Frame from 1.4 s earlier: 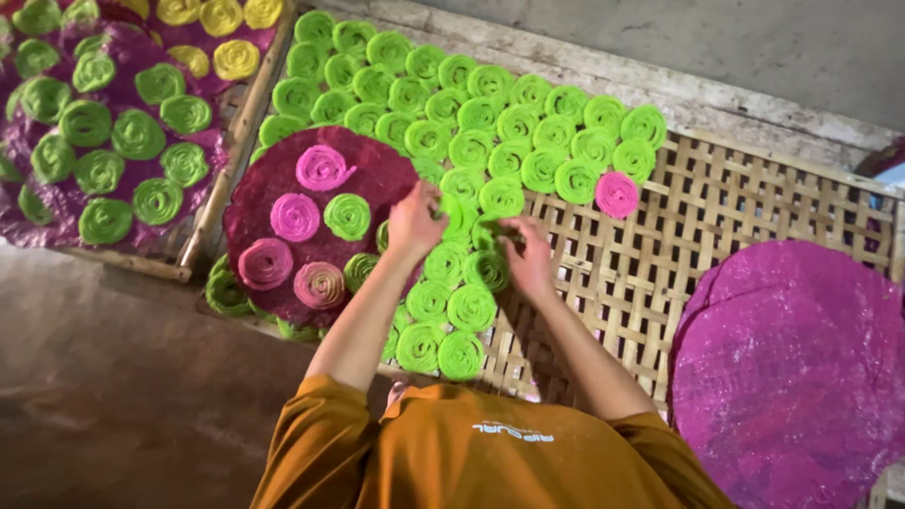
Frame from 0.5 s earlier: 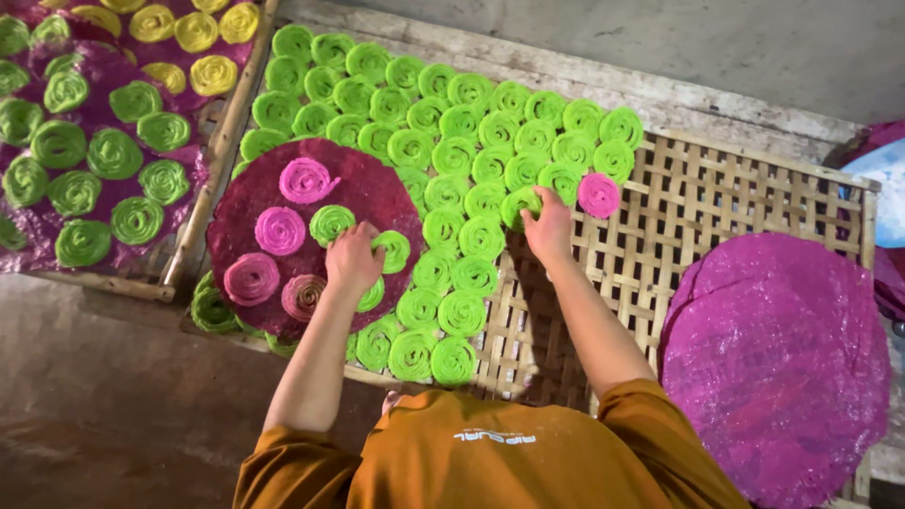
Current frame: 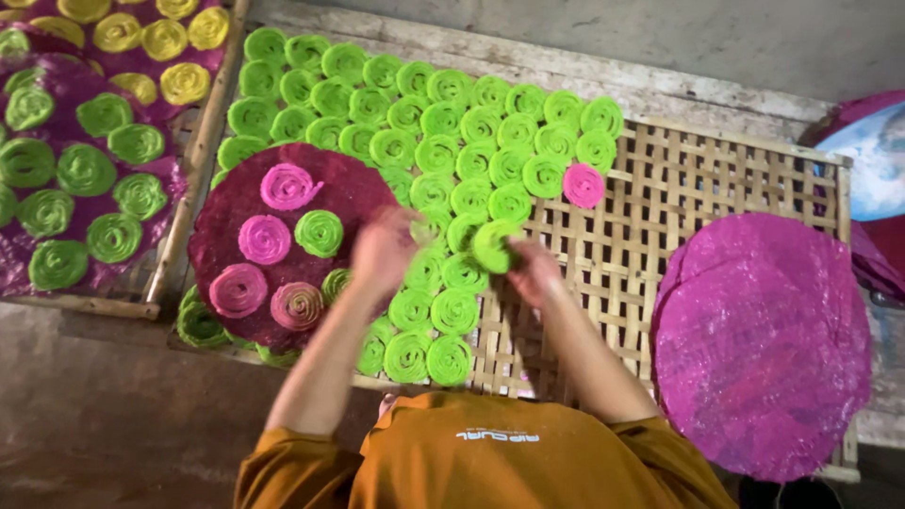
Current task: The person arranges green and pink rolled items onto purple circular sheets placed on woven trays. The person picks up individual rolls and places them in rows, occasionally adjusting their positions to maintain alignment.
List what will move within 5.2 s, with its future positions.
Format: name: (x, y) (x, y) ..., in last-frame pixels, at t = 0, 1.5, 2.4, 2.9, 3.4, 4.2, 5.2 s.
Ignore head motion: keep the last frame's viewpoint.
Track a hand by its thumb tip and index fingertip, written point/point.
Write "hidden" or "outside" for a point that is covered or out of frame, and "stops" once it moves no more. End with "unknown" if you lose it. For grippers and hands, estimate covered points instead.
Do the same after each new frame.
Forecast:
green roll: (493, 246) (542, 204) stops
green roll: (318, 233) (318, 233) (318, 233) (345, 228) (500, 248) (486, 231) (486, 231)
green roll: (337, 286) (337, 286) (337, 286) (337, 286) (342, 286) (427, 308) (494, 265)
bright pink roll: (287, 185) (513, 231) (581, 203) (564, 213) stops
bright pink roll: (264, 239) (264, 239) (264, 239) (264, 239) (264, 239) (264, 239) (344, 254)
left hand: (424, 244)/(416, 231) (496, 243)/(498, 225) (452, 270)/(451, 250) (346, 230)/(336, 215) (340, 283)/(335, 250) (425, 325)/(420, 305) (344, 276)/(343, 265)
right hand: (512, 238)/(504, 236) (548, 231)/(514, 236) (581, 222)/(603, 196) (446, 275)/(442, 256) (504, 247)/(504, 229) (457, 293)/(440, 297) (438, 287)/(428, 281)

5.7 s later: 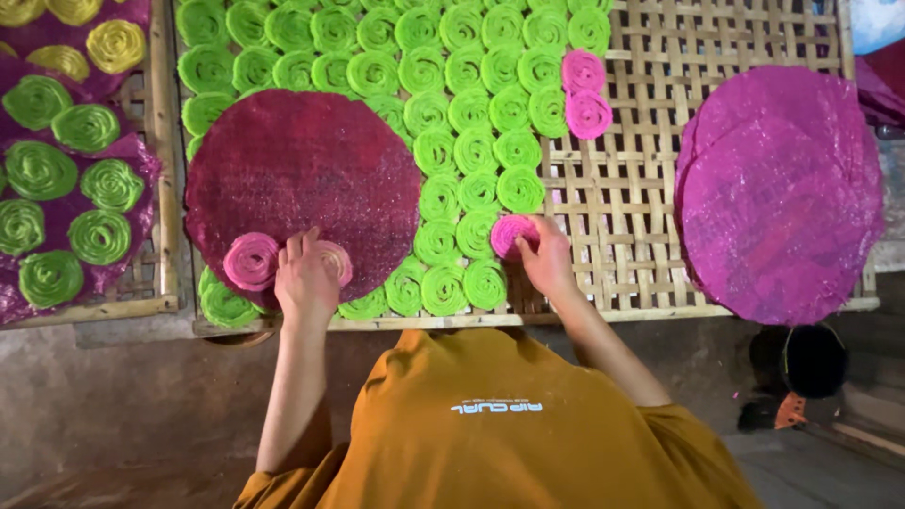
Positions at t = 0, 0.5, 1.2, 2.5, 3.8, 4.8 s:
bright pink roll: (513, 236) (531, 220) stops
peach-pink roll: (331, 264) (350, 275) (524, 266) (504, 256) stops
light pink roll: (252, 260) (252, 260) (257, 251) (574, 307) (555, 293) (539, 294)
left hand: (327, 260)/(314, 227) (370, 282)/(360, 280) (253, 260)/(225, 242) (549, 252)/(562, 239) (520, 288)/(525, 270) (448, 241)/(441, 217)
right hand: (522, 241)/(528, 219) (491, 267)/(490, 250) (526, 269)/(538, 247) (584, 310)/(578, 297) (554, 300)/(573, 268) (539, 262)/(544, 245)

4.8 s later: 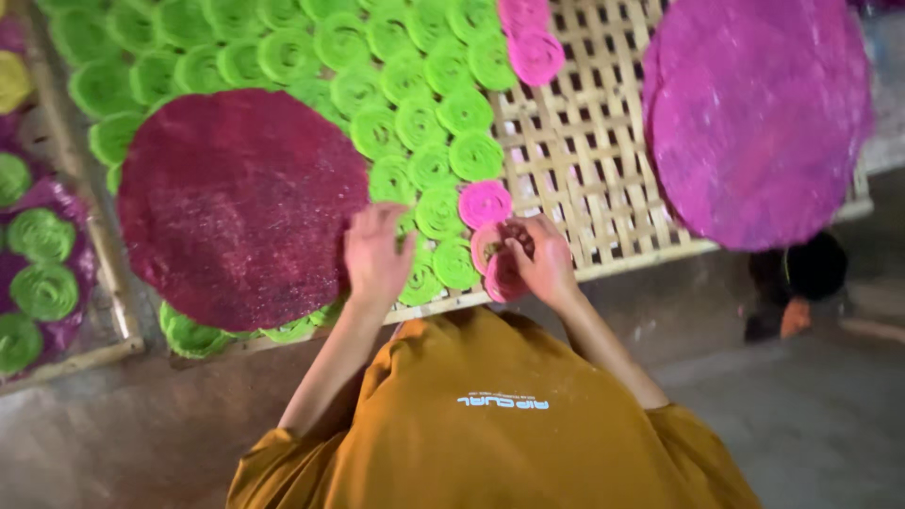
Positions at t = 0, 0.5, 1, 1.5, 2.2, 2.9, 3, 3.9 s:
maroon round sheet: (243, 209) (238, 202) (298, 180) (716, 61) hidden hidden hidden (681, 131)
purple round sheet with green rolls: (28, 262) (28, 262) (28, 262) (28, 262) outside outside outside (355, 165)
light pink roll: (506, 277) (470, 266) stops
left hand: (413, 233)/(402, 210) (354, 231)/(320, 200) (363, 199)/(358, 192) (353, 214)/(345, 196) (4, 291)/outside outside outside (271, 130)/(252, 108)
right hand: (511, 240)/(513, 222) (383, 212)/(378, 190) (372, 163)/(362, 162) (743, 98)/(756, 90) (182, 125)/(170, 114) outside outside (467, 150)/(464, 135)

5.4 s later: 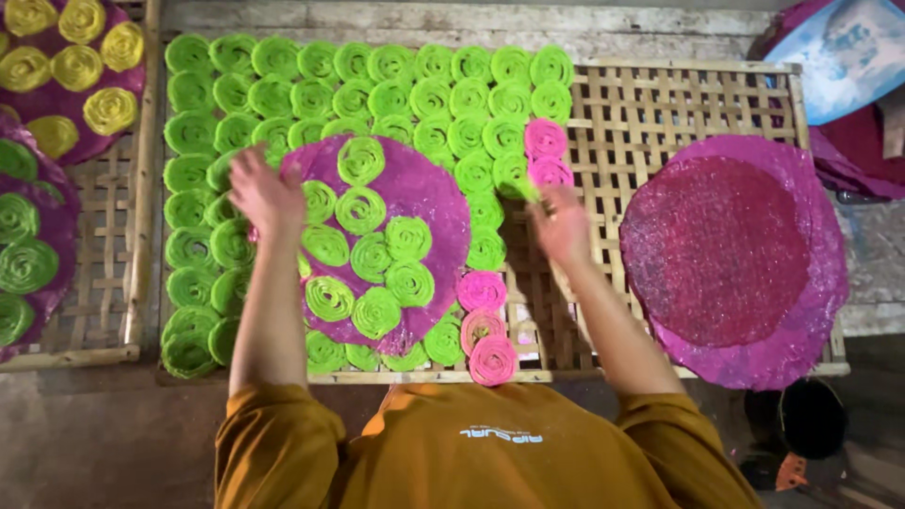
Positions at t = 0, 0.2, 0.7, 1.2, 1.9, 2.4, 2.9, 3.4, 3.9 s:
green roll: (522, 185) (512, 204) stops
green roll: (361, 160) (361, 160) (374, 155) (371, 152) (527, 199) (565, 207) (571, 201) (570, 202) (559, 196)
left hand: (296, 169)/(265, 144) (362, 181)/(345, 153) (371, 158)/(335, 136) (368, 163)/(341, 143) (542, 223)/(532, 175) (555, 198)/(557, 194) (570, 202)/(561, 186) (427, 213)/(416, 193) (485, 275)/(473, 252)
right hand: (531, 208)/(535, 193) (516, 220)/(518, 205) (506, 222)/(503, 213) (482, 217)/(476, 210) (544, 191)/(526, 187) (581, 208)/(579, 190) (578, 209)/(588, 184) (592, 205)/(602, 182) (493, 247)/(486, 254)

